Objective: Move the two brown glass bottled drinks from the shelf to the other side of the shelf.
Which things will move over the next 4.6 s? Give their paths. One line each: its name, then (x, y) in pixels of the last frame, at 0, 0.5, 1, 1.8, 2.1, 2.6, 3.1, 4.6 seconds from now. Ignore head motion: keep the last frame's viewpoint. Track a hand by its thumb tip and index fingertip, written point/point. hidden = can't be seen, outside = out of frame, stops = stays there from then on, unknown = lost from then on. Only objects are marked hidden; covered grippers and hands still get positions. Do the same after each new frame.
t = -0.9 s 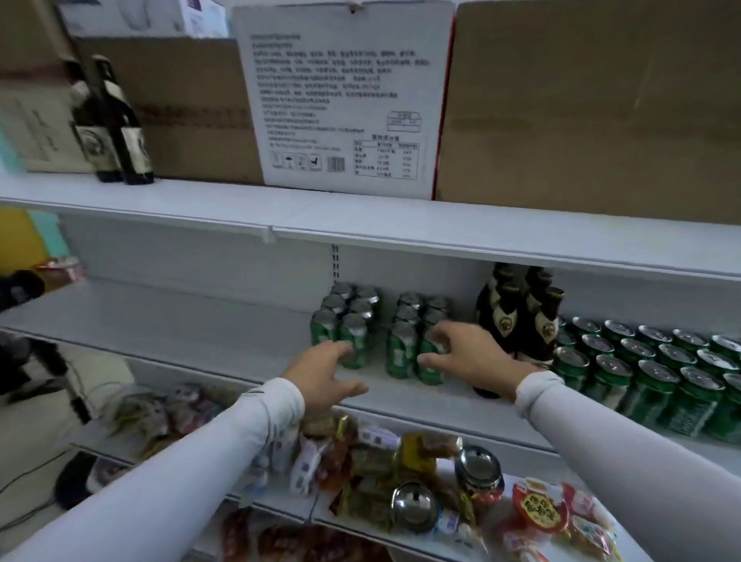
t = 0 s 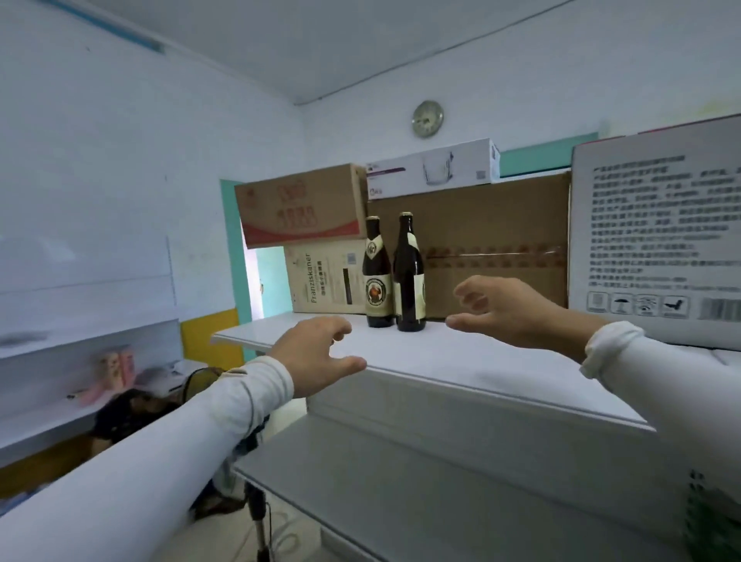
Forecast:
brown glass beer bottle: (376, 278) (376, 278) (377, 278) (371, 277) (372, 277) (367, 281) (415, 279) hidden
brown glass beer bottle: (409, 279) (409, 279) (401, 278) (399, 276) (398, 276) (399, 279) (454, 291) hidden
left hand: (369, 357)/(352, 326) (362, 290)/(355, 273) (380, 273)/(380, 258) (377, 267)/(381, 259) (378, 268)/(382, 257) (370, 269)/(373, 259) (403, 268)/(419, 254) unknown
right hand: (446, 321)/(453, 295) (413, 279)/(429, 262) (395, 275)/(411, 263) (377, 269)/(403, 262) (379, 272)/(396, 267) (383, 272)/(400, 269) (425, 276)/(466, 271) unknown

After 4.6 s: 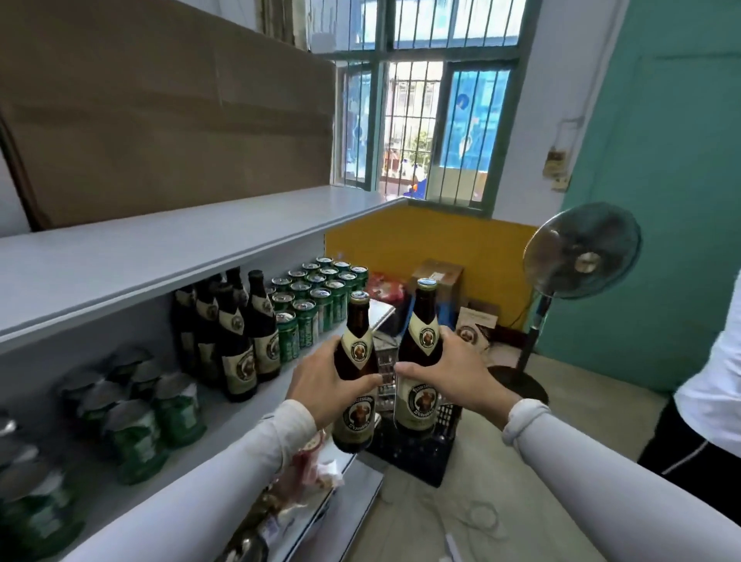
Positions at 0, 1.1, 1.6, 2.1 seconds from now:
brown glass beer bottle: (355, 379) (272, 358) (263, 355) (261, 354)
brown glass beer bottle: (420, 364) (299, 338) (290, 337) (286, 338)
left hand: (383, 378)/(359, 350) (292, 348)/(258, 338) (284, 343)/(246, 338) (279, 347)/(242, 343)
right hand: (391, 364)/(417, 342) (289, 347)/(285, 321) (291, 346)/(280, 327) (287, 348)/(277, 327)

